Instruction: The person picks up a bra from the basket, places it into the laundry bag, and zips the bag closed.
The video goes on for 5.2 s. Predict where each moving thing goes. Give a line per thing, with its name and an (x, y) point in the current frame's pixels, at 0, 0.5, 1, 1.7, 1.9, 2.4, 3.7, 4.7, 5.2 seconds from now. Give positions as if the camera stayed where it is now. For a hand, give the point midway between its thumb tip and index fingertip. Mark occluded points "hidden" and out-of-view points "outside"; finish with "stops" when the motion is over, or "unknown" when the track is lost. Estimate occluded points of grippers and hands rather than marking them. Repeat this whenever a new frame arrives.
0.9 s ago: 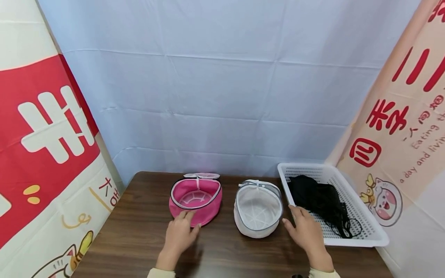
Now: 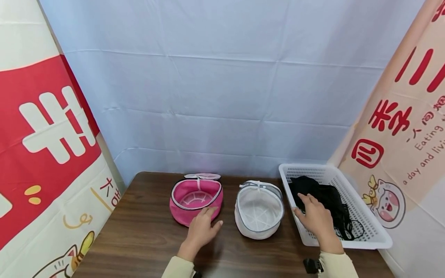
black bra: (314, 190) (314, 190) (314, 190) (314, 190) (314, 190) (314, 190) (307, 182) (305, 180) (300, 189)
left hand: (225, 214) (233, 214) (240, 213) (243, 214) stops
right hand: (302, 202) (304, 199) (304, 197) (306, 194) (307, 194) (306, 190) (304, 191) (304, 193) (313, 190)

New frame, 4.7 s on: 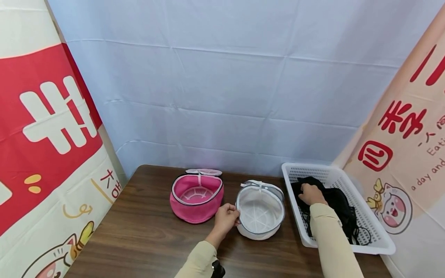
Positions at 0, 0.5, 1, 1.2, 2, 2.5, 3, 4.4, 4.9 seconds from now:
black bra: (308, 182) (303, 192) (301, 194) (304, 201) (306, 200) (306, 202) (308, 202) (315, 210) (317, 210)
right hand: (306, 194) (316, 191) (313, 190) (311, 192) (320, 187) (318, 196) (320, 192) (314, 195) (321, 196)

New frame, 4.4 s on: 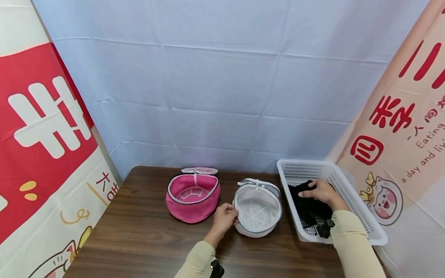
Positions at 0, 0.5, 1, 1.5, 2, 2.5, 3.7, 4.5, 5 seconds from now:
black bra: (310, 205) (311, 205) (311, 207) (310, 205) (312, 209) (315, 208) (319, 202) (320, 198) (324, 192)
right hand: (309, 191) (316, 192) (312, 196) (320, 190) (325, 192) (330, 192) (334, 189) (345, 190) (349, 182)

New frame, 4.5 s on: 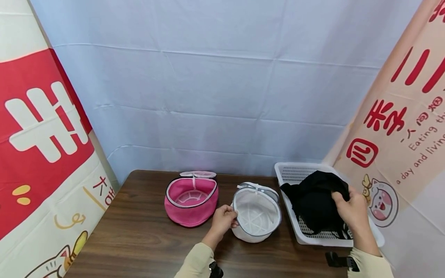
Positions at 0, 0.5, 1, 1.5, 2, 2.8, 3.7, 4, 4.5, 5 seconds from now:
black bra: (317, 200) (321, 194) (323, 189) (319, 184) (309, 178) (293, 176) (276, 190) (273, 199) (269, 203) (264, 207)
white mesh laundry bag: (256, 215) (256, 215) (257, 215) (257, 215) (257, 215) (258, 218) (255, 223) (252, 226) (251, 229) (249, 231)
right hand: (341, 192) (345, 184) (348, 178) (341, 171) (331, 164) (317, 168) (300, 182) (297, 186) (289, 189) (281, 192)

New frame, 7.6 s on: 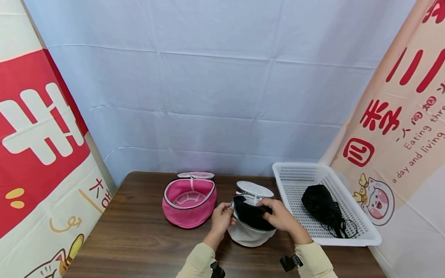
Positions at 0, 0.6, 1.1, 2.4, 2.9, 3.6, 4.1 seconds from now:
right hand: (265, 211) (263, 213) (257, 213) (251, 212) (249, 216) (249, 225) (253, 227)

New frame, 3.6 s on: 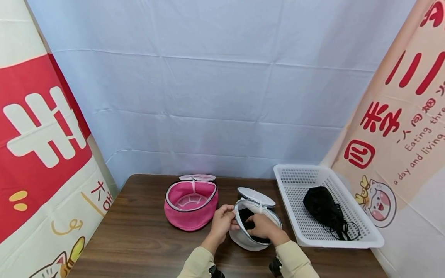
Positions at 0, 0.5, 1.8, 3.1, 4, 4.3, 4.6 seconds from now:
black bra: (247, 219) (246, 219) (254, 226) stops
right hand: (251, 227) (255, 229) (262, 210) (276, 201) (274, 196) (274, 195) (271, 195)

